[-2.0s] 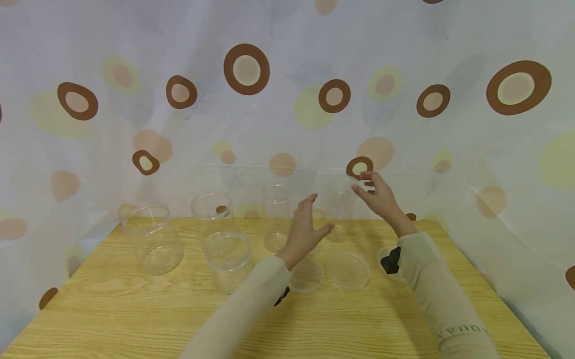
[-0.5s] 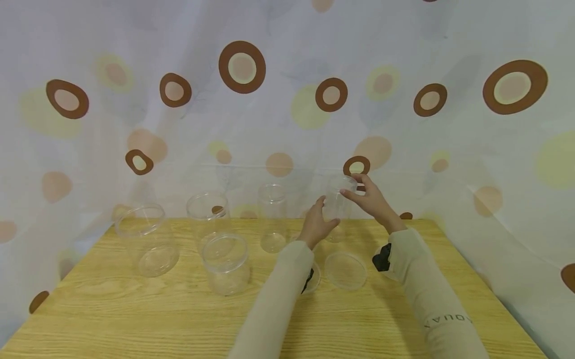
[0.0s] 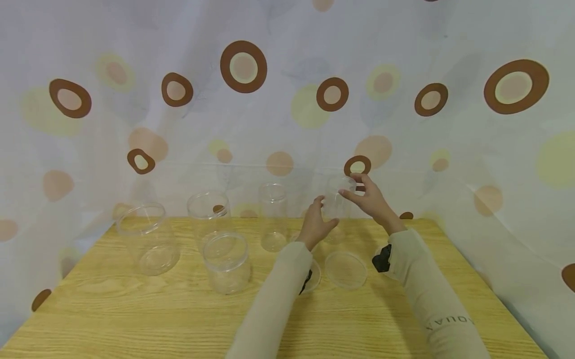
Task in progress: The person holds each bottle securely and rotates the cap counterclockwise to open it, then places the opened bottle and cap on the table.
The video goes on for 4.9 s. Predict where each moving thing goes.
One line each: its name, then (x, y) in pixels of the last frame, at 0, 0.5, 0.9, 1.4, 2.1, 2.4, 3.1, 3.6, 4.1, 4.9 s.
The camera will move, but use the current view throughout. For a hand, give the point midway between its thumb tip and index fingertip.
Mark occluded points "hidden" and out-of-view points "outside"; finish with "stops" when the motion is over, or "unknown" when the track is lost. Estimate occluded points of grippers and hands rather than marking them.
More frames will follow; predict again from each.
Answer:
tall clear plastic jar: (336, 211) (331, 211) (327, 212) (324, 220) (312, 239) (307, 243) (304, 252) (303, 250) (303, 249) (304, 256)
clear plastic screw lid: (340, 182) (336, 180) (334, 180) (331, 187) (322, 207) (316, 210) (312, 216) (310, 213) (308, 210) (308, 216)
left hand: (335, 205) (335, 202) (334, 202) (330, 210) (319, 230) (314, 236) (310, 240) (310, 238) (311, 240) (310, 247)
right hand: (350, 183) (349, 180) (346, 182) (342, 188) (328, 205) (323, 209) (317, 214) stops

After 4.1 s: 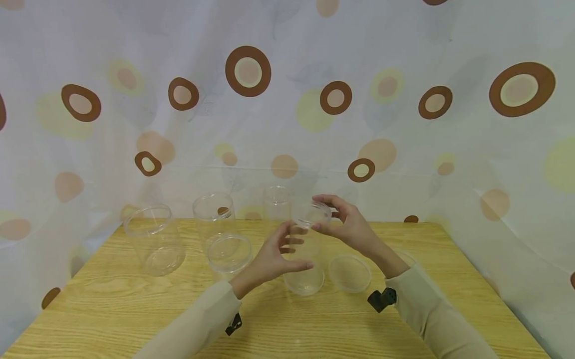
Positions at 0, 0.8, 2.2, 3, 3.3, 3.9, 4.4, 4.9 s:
tall clear plastic jar: (305, 251) (307, 258) (300, 260) stops

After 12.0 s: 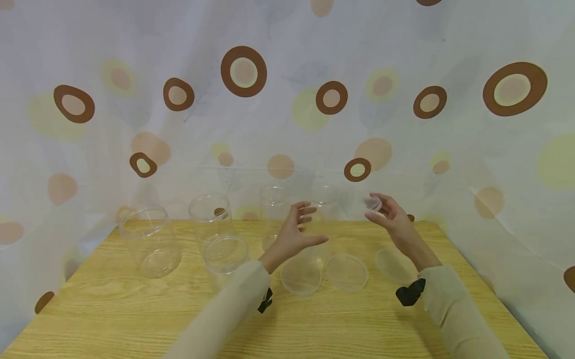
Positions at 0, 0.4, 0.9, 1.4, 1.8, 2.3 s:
tall clear plastic jar: (316, 225) (326, 221) (331, 217) (334, 217) (335, 219) (336, 222)
clear plastic screw lid: (363, 203) (362, 211) (361, 223) (364, 232) (364, 236) (364, 242)
left hand: (324, 217) (332, 213) (336, 211) (338, 212) stops
right hand: (371, 203) (372, 211) (368, 219) (366, 229) (364, 233) (363, 238)

